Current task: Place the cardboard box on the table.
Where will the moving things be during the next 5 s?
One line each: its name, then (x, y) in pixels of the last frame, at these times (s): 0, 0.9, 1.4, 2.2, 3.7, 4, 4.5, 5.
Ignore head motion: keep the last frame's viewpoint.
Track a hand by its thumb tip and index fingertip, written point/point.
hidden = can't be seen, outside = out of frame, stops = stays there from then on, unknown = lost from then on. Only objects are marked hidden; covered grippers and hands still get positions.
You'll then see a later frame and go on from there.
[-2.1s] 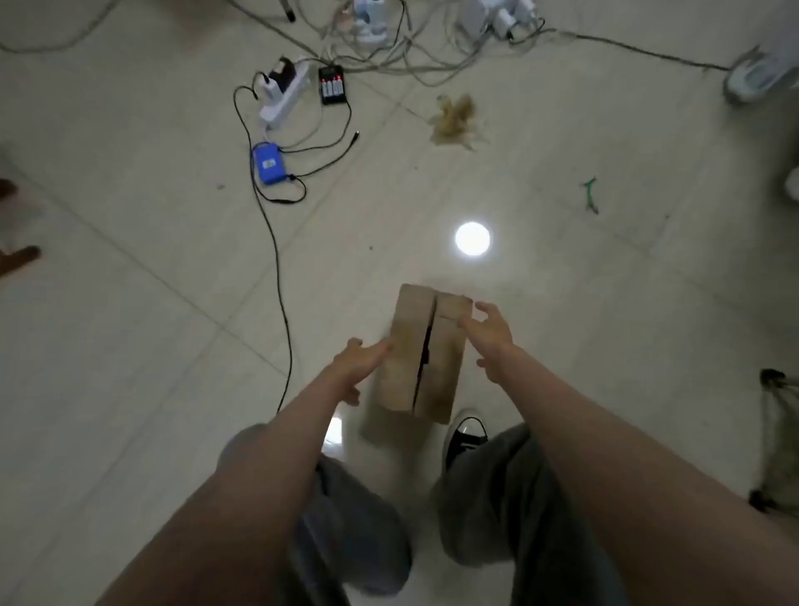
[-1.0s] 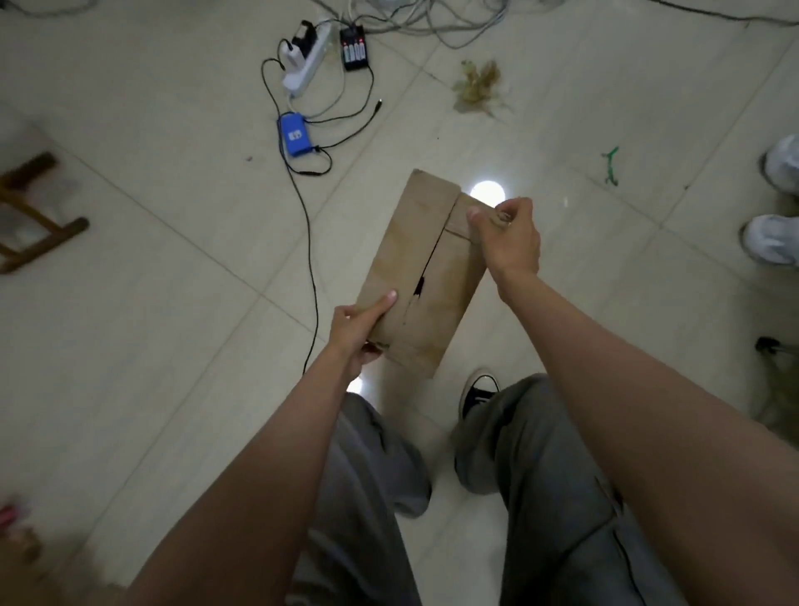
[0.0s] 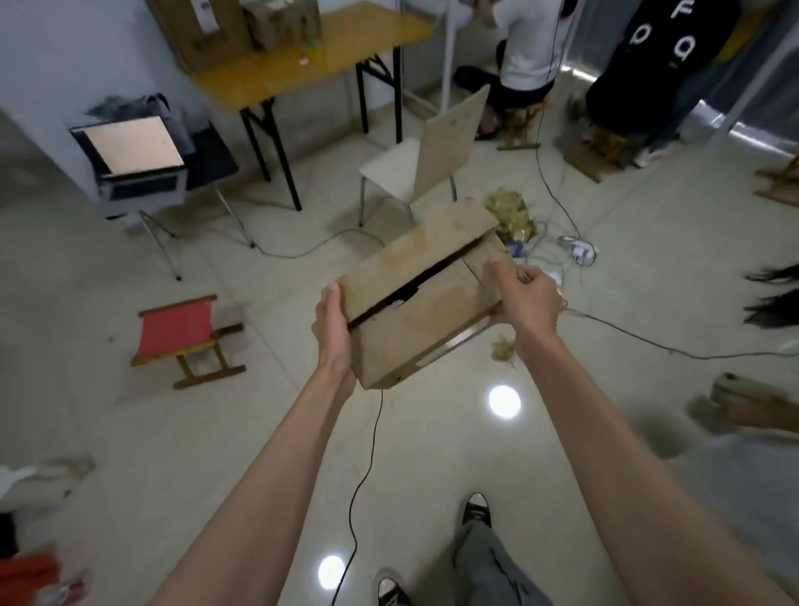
small cardboard box: (422, 294) (418, 101) (337, 58) outside outside outside outside outside
left hand: (330, 284)/(344, 293) (355, 75)/(360, 94) (284, 29)/(293, 46) outside outside outside outside outside
right hand: (495, 256)/(502, 270) (475, 62)/(481, 74) (381, 21)/(393, 29) outside outside outside outside outside

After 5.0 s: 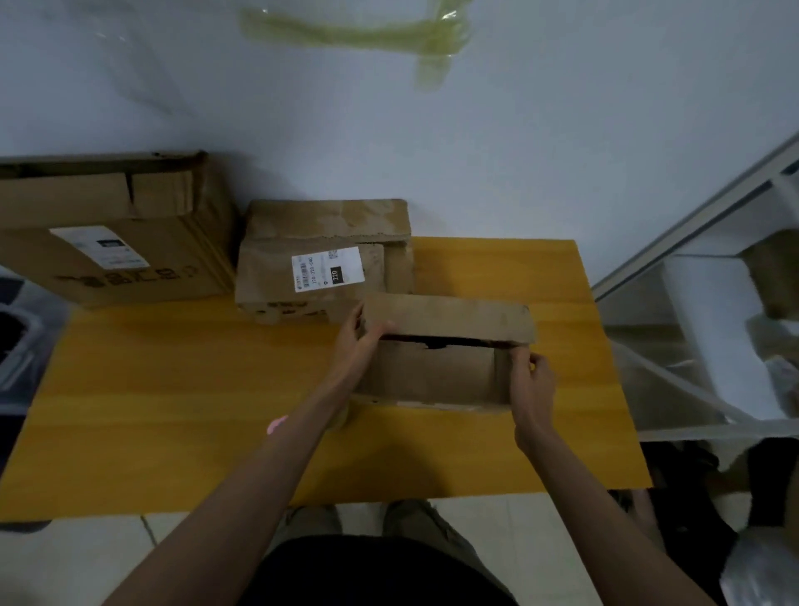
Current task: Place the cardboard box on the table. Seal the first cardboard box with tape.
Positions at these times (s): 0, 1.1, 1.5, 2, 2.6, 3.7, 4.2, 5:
small cardboard box: (442, 351) (424, 353) (417, 352) (364, 348) (357, 339) stops
yellow tape roll: (335, 419) (335, 419) (335, 419) (279, 415) (247, 432) (368, 384) (391, 387) (453, 408)
small pink cutter: (276, 426) (287, 420) (277, 416) (257, 418) (229, 420) stops
left hand: (392, 317)/(368, 299) (284, 425)/(278, 409) (281, 422)/(264, 413) (271, 417)/(255, 403) (225, 433)/(206, 405) (295, 342)/(310, 342) (314, 338)/(330, 341) (311, 291)/(325, 304)
right hand: (519, 343)/(516, 354) (468, 351)/(484, 344) (462, 351)/(477, 340) (413, 356)/(429, 334) (384, 358)/(397, 333) (332, 398)/(350, 377) (355, 391)/(372, 357) (451, 401)/(461, 426)

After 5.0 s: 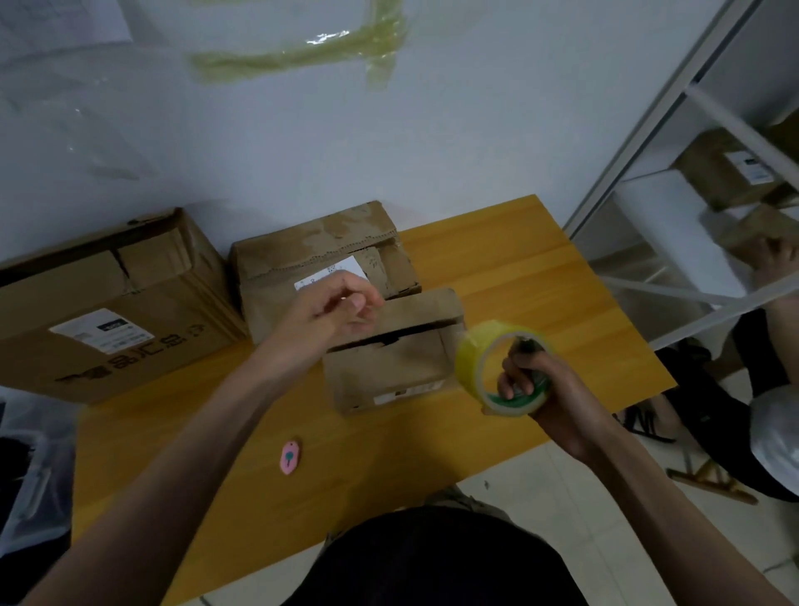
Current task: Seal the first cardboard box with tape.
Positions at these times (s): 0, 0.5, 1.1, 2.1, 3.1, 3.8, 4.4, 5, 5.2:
yellow tape roll: (504, 367) (467, 357) (445, 343) (458, 367) (467, 359) (452, 359) (463, 343) (433, 339) (412, 330)
left hand: (360, 295)/(377, 304) (416, 334)/(417, 322) (381, 323)/(390, 327) (402, 335)/(410, 335) (436, 331)/(431, 343) (412, 333)/(406, 333) (428, 317)/(431, 319) (407, 260)/(423, 270) (419, 250)/(406, 256)
right hand: (512, 354)/(534, 369) (473, 346)/(493, 369) (451, 329)/(472, 340) (458, 348)/(474, 350) (468, 345)/(466, 334) (467, 340)/(462, 336) (475, 323)/(472, 328) (436, 336)/(420, 325) (428, 321)/(422, 295)

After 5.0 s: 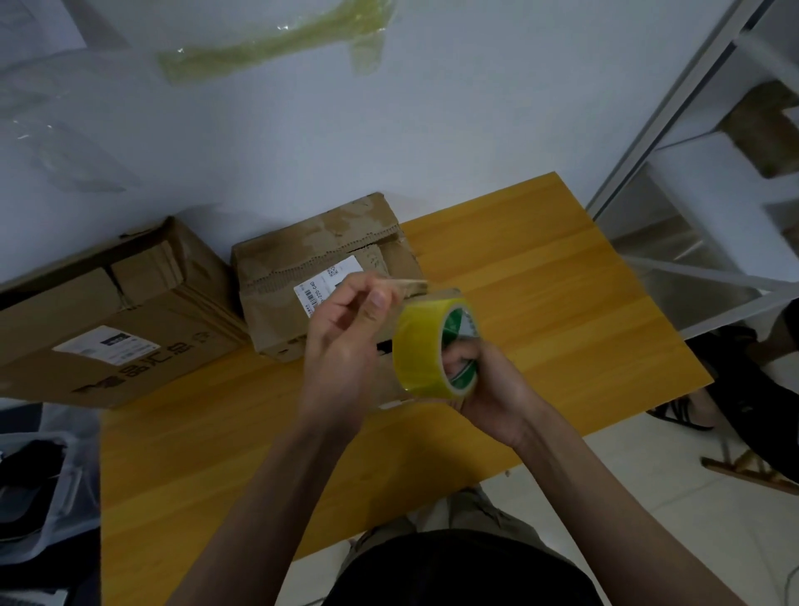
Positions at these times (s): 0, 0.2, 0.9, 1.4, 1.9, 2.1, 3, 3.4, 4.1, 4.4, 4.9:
yellow tape roll: (436, 349) (413, 337) (387, 350) (391, 365) (340, 382) (284, 409) (143, 464) (250, 412) (410, 343) stops
small pink cutter: (279, 469) (279, 469) (279, 469) (279, 469) (279, 469) (279, 469) (297, 465) (349, 410) (425, 350) (426, 345) (453, 291)
left hand: (385, 288)/(404, 298) (402, 272)/(389, 278) (345, 300)/(333, 302) (327, 328)/(326, 333) (263, 321)/(258, 327) (230, 357)/(214, 352) (129, 439)/(106, 442) (242, 388)/(231, 388) (383, 292)/(380, 295) (417, 336)/(409, 275) (419, 344)/(415, 268)
right hand: (429, 360)/(413, 345) (421, 341)/(416, 309) (372, 389)/(371, 354) (384, 386)/(385, 366) (334, 376)/(341, 402) (281, 409)/(276, 427) (313, 465)/(289, 447) (327, 406)/(331, 419) (418, 351)/(410, 355) (421, 341)/(409, 348) (454, 298)/(442, 293)

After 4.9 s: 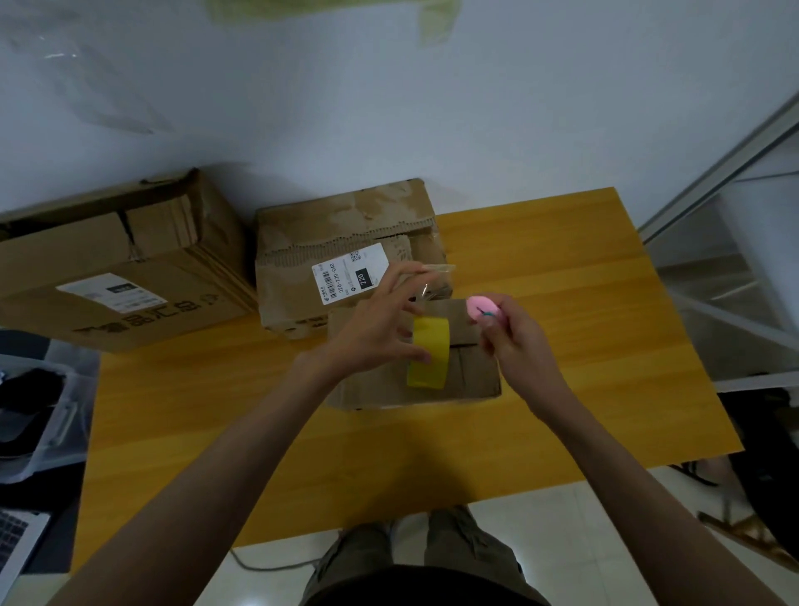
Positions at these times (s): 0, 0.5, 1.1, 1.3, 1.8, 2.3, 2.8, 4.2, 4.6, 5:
small pink cutter: (483, 310) (437, 310) (440, 313) (493, 316) (524, 401) (517, 402) stops
left hand: (434, 358)/(446, 274) (434, 357)/(440, 271) (432, 360)/(440, 272) (433, 360)/(441, 268) (433, 363)/(440, 274) (433, 372)/(442, 282) (434, 365)/(450, 286) (416, 341)/(442, 288) (421, 345)/(440, 283) (414, 341)/(442, 283)
right hand: (482, 315)/(469, 307) (435, 310)/(438, 313) (439, 315)/(445, 314) (489, 317)/(494, 321) (521, 400)/(526, 398) (538, 365)/(542, 352) (428, 347)/(443, 329) (429, 333)/(431, 337) (434, 329)/(432, 333) (426, 343)/(434, 327)

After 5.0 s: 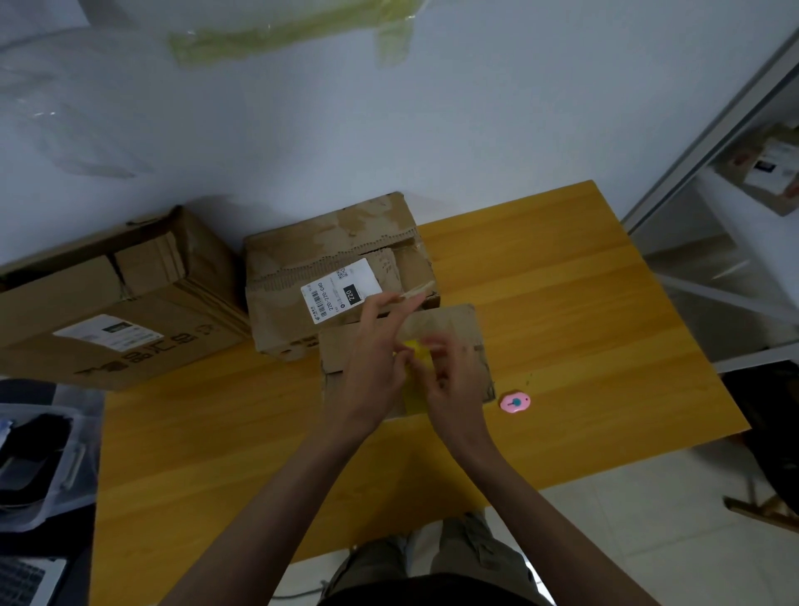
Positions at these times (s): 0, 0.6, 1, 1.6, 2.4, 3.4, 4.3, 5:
yellow tape roll: (416, 372) (428, 365) (423, 367) (459, 354) (581, 397) stops
strip of clear tape: (416, 300) (415, 291) (397, 292) (407, 268) (485, 311) (464, 349) (452, 361) (449, 364)
left hand: (402, 351)/(423, 292) (407, 351)/(420, 283) (401, 350)/(411, 280) (429, 333)/(414, 257) (471, 322)/(478, 283) (444, 367)/(439, 346) (472, 393)/(461, 358) (476, 390)/(457, 366)
right hand: (413, 353)/(419, 335) (425, 362)/(437, 362) (415, 379)/(430, 381) (452, 361)/(478, 330) (537, 315)/(522, 327) (481, 360)/(487, 340) (460, 380)/(460, 354) (456, 364)/(457, 355)

